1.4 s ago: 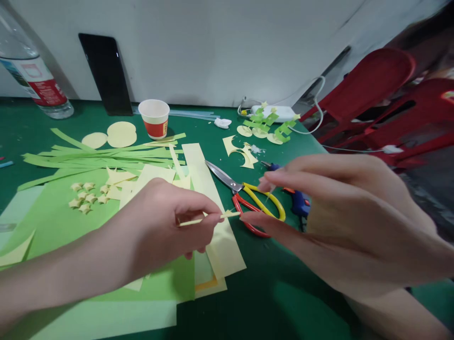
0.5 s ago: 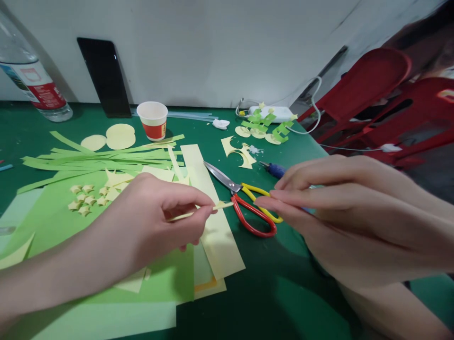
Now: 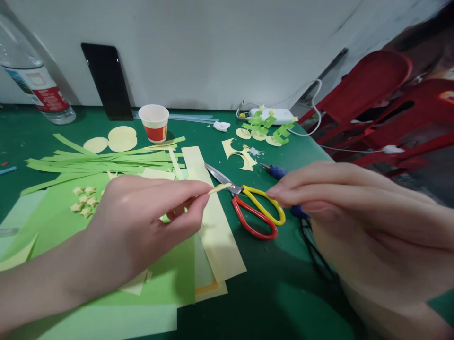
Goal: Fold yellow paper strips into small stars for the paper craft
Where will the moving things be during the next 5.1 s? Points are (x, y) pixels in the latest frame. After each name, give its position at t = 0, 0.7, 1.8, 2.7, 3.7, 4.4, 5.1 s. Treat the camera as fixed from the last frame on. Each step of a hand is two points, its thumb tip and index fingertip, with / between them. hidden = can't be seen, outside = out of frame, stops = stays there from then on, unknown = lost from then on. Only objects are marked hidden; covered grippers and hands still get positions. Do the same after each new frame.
thin yellow paper strip: (201, 196) (206, 198) (206, 202) (184, 186) (197, 199) (213, 211) (211, 212)
left hand: (202, 198)/(201, 216) (202, 200)/(224, 198) (204, 204)/(210, 222) (197, 188)/(206, 187) (199, 198)/(222, 197) (205, 221)/(237, 216) (205, 220)/(233, 216)

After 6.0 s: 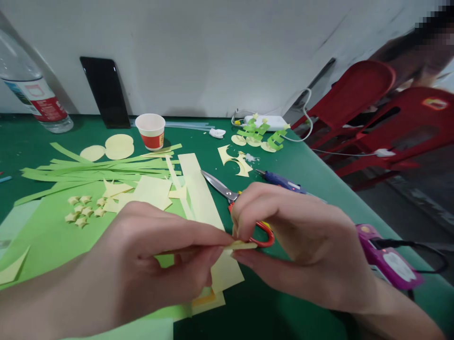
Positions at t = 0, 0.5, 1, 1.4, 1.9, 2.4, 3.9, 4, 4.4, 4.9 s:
thin yellow paper strip: (216, 248) (217, 257) (216, 257) (215, 257) (217, 262) (221, 269) (217, 254) (218, 254) (218, 254) (208, 241)
left hand: (209, 249)/(244, 250) (203, 260)/(235, 269) (200, 260)/(231, 272) (210, 264)/(237, 273) (204, 262)/(222, 286) (221, 268)/(237, 300) (226, 246)/(239, 282) (224, 245)/(239, 281) (226, 248)/(231, 290) (216, 243)/(229, 264)
right hand: (232, 251)/(241, 249) (236, 256)/(239, 264) (234, 253)/(243, 253) (242, 258)/(261, 262) (245, 265)/(256, 277) (238, 280)/(253, 303) (261, 218)/(306, 243) (264, 214)/(316, 243) (274, 211)/(340, 251) (271, 215)/(262, 200)

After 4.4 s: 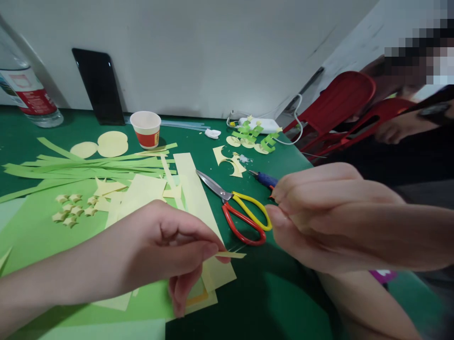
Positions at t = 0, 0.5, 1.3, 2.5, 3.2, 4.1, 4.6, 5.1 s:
thin yellow paper strip: (212, 253) (202, 241) (198, 235) (198, 236) (209, 226) (225, 236) (225, 238) (218, 213)
left hand: (220, 248)/(224, 288) (210, 242)/(223, 263) (197, 233)/(213, 256) (199, 231)/(214, 251) (205, 228)/(225, 240) (209, 238)/(219, 239) (199, 250)/(221, 234) (200, 225)/(213, 203)
right hand: (267, 211)/(326, 249) (264, 215)/(256, 200) (247, 216)/(234, 228) (243, 194)/(234, 208) (239, 222)/(241, 233) (232, 232)/(238, 244) (226, 238)/(234, 246) (230, 215)/(233, 226)

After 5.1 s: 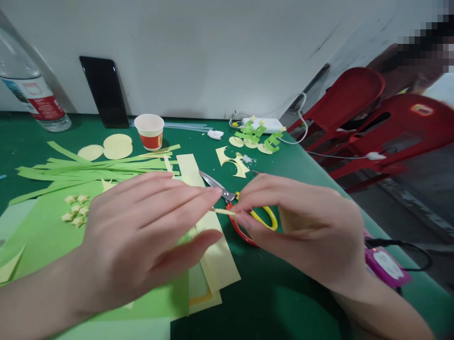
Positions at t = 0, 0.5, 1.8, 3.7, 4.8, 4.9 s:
thin yellow paper strip: (221, 212) (219, 225) (188, 216) (188, 217) hidden hidden
left hand: (204, 223)/(217, 202) (214, 226)/(213, 233) (202, 202)/(205, 212) stops
right hand: (233, 213)/(236, 224) (226, 220)/(221, 230) (258, 142)/(266, 146) (256, 143)/(256, 139) (274, 160)/(273, 156) (277, 169)/(276, 165)

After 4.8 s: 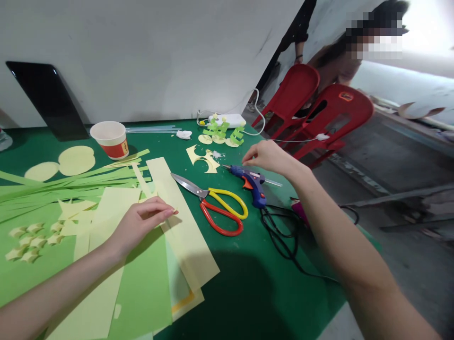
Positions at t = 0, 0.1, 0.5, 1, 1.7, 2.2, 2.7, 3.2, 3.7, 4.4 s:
thin yellow paper strip: hidden hidden hidden hidden (167, 225) (170, 237) stops
left hand: (175, 210)/(178, 215) (175, 210)/(178, 216) (175, 210)/(178, 216) (175, 212)/(178, 217) (174, 211)/(176, 215) (188, 200)/(185, 205) (227, 145)/(222, 148) (223, 141)/(219, 148) (227, 146)/(223, 143) (233, 141)/(227, 144)
right hand: (238, 156)/(237, 153) (242, 164)/(241, 160) (241, 171)/(241, 165) (232, 132)/(231, 133) (216, 146)/(217, 144) (220, 141)/(218, 141) (227, 142)/(221, 144) (229, 135)/(227, 137) (228, 138)/(230, 132) (230, 138)/(236, 131)

